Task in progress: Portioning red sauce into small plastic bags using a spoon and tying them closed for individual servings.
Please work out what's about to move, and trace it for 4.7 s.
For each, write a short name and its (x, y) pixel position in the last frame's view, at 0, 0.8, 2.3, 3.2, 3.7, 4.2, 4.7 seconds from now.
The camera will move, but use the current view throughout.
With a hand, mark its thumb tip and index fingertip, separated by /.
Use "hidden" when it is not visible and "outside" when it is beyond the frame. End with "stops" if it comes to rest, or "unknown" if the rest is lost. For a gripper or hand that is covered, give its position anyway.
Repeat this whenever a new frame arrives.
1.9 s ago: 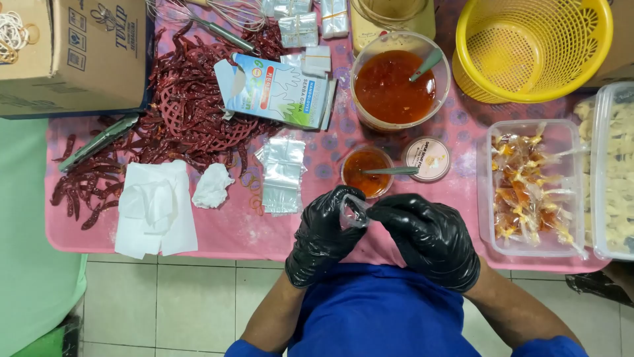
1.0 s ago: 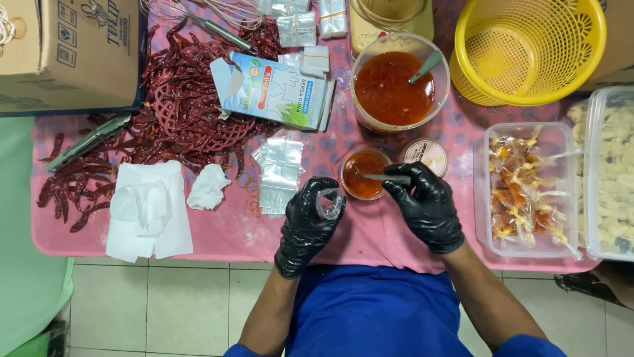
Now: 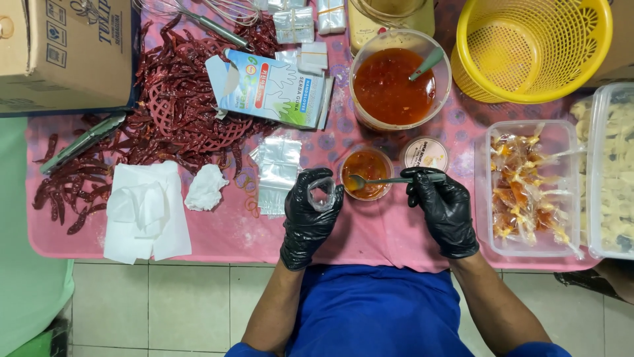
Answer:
small metal spoon: (392, 180) (392, 182) (399, 188) (384, 182) (405, 178) (423, 172) (392, 193)
small clear plastic bag with sauce: (321, 194) (318, 192) (346, 188) (325, 185) (320, 184) (328, 183) (342, 186)
left hand: (337, 179)/(330, 176) (340, 178)/(328, 177) (355, 168)/(346, 168) (341, 167)/(327, 167) (342, 166)/(329, 167) (347, 166)/(336, 167) (357, 170)/(347, 172)
right hand: (418, 172)/(409, 174) (415, 175)/(406, 180) (429, 182)/(423, 184) (401, 173)/(394, 178) (435, 166)/(428, 167) (465, 158)/(456, 158) (404, 190)/(402, 193)

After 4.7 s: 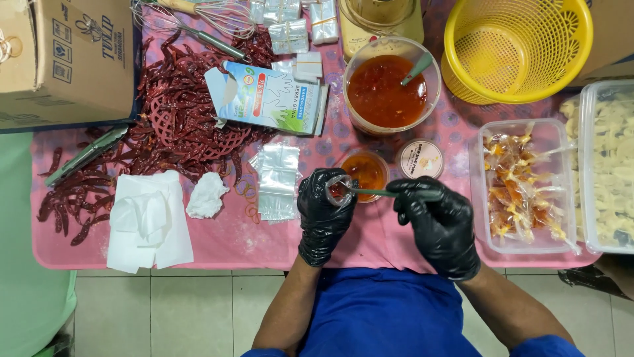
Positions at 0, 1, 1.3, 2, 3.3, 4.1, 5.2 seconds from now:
small metal spoon: (386, 193) (379, 177) hidden hidden hidden hidden hidden
small clear plastic bag with sauce: (339, 189) (330, 191) (354, 195) (374, 188) (375, 176) (376, 167) (367, 182)
left hand: (353, 173)/(343, 175) (352, 177)/(344, 171) (374, 205)/(365, 154) (386, 193)/(382, 182) (378, 186)/(372, 182) (385, 185)/(384, 181) (384, 175)/(364, 145)
right hand: (399, 190)/(396, 193) (407, 177)/(406, 162) (373, 214)/(382, 179) (361, 191)/(365, 169) (383, 180)/(387, 169) (371, 168)/(372, 159) (367, 161)/(368, 165)

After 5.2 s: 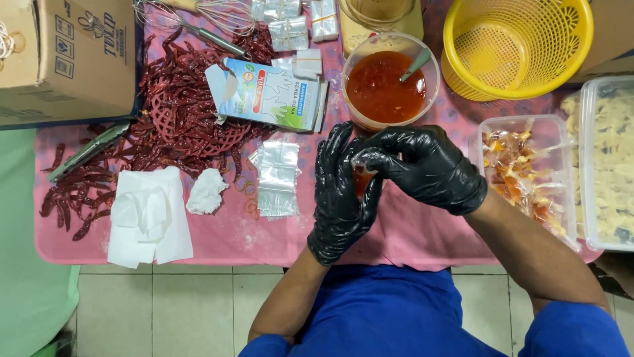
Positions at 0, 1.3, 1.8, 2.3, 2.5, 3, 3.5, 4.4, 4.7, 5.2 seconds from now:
small clear plastic bag with sauce: (364, 174) (377, 164) (374, 177) (372, 188) (374, 180) (374, 199) (368, 186) (368, 152) (358, 164) (365, 174)
left hand: (381, 166)/(361, 136) (381, 167)/(368, 151) (363, 181)/(372, 171) (372, 183)/(364, 167) (373, 191)/(370, 174) (367, 178)/(364, 161) (368, 184)/(372, 169) (355, 156)/(345, 153) (364, 160)/(354, 159) (382, 185)/(369, 170)
right hand: (363, 152)/(364, 156) (383, 137)/(384, 145) (378, 169)/(352, 162) (395, 204)/(392, 200) (402, 177)/(385, 168) (401, 192)/(381, 182) (391, 198)/(382, 185) (369, 164)/(374, 159) (372, 169)/(373, 166) (377, 162)/(377, 160)

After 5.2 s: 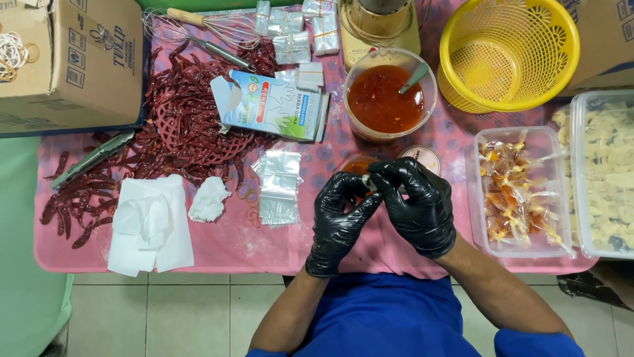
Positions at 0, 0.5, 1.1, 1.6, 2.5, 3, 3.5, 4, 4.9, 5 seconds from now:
small clear plastic bag with sauce: (367, 182) (365, 193) (360, 198) (368, 208) (368, 200) (370, 196) (373, 202) (375, 203) (382, 200) (384, 200)
left hand: (383, 193)/(371, 179) (375, 192)/(369, 192) (357, 190)/(355, 188) (373, 202)/(364, 197) (364, 194)/(362, 189) (366, 198)/(361, 188) (375, 198)/(370, 191) (374, 198)/(375, 187) (387, 203)/(383, 191) (394, 207)/(389, 197)
right hand: (378, 170)/(379, 168) (373, 185)/(369, 181) (368, 194)/(369, 195) (375, 196)/(370, 196) (377, 186)/(371, 180) (389, 175)/(385, 176) (384, 182)/(381, 184) (395, 177)/(391, 180) (414, 174)/(409, 174) (418, 173)/(413, 173)

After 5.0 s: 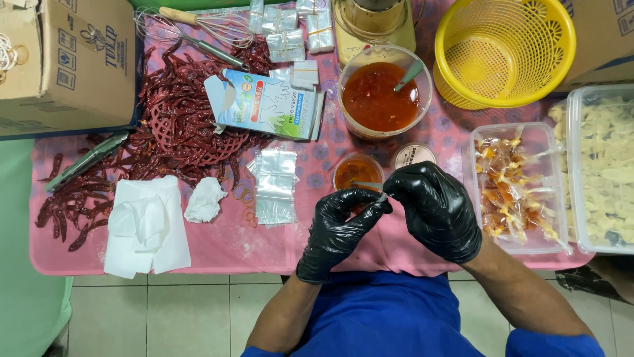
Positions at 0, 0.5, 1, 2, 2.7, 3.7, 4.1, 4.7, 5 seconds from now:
small clear plastic bag: hidden hidden hidden (276, 182) (362, 183) (380, 176) (360, 191) (359, 213) (355, 197)
left hand: (388, 207)/(384, 196) (319, 182)/(319, 169) (277, 180)/(249, 173) (274, 165)/(269, 162) (368, 202)/(342, 163) (283, 173)/(268, 159) (321, 185)/(302, 160) (370, 202)/(363, 196) (349, 194)/(345, 191)
right hand: (412, 173)/(407, 173) (554, 167)/(550, 162) (457, 203)/(457, 187) (420, 217)/(415, 205) (378, 182)/(387, 167) (405, 155)/(406, 152) (373, 180)/(381, 177) (368, 189)/(372, 180) (361, 185)/(361, 183)

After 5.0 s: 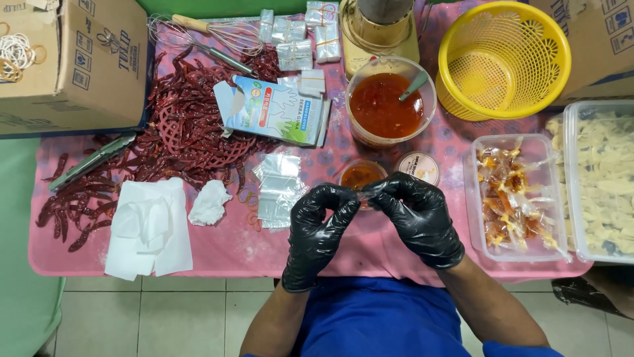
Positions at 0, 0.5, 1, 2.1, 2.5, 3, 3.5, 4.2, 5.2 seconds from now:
small clear plastic bag: (363, 200) (364, 183) (363, 176) (380, 206) (360, 201) (366, 191) (363, 191) (363, 186) (359, 205)
left hand: (357, 197)/(352, 194) (353, 197)/(350, 192) (343, 188)/(339, 190) (378, 221)/(372, 204) (376, 221)/(362, 215) (356, 206)/(355, 208) (350, 195)/(348, 199) (352, 198)/(349, 201) (388, 212)/(366, 178)
right hand: (369, 188)/(369, 186) (366, 196)/(370, 193) (371, 207)/(388, 176) (389, 188)/(381, 208) (382, 203)/(376, 216) (378, 212)/(384, 182) (377, 209)/(388, 178) (380, 198)/(385, 189) (374, 218)/(367, 216)

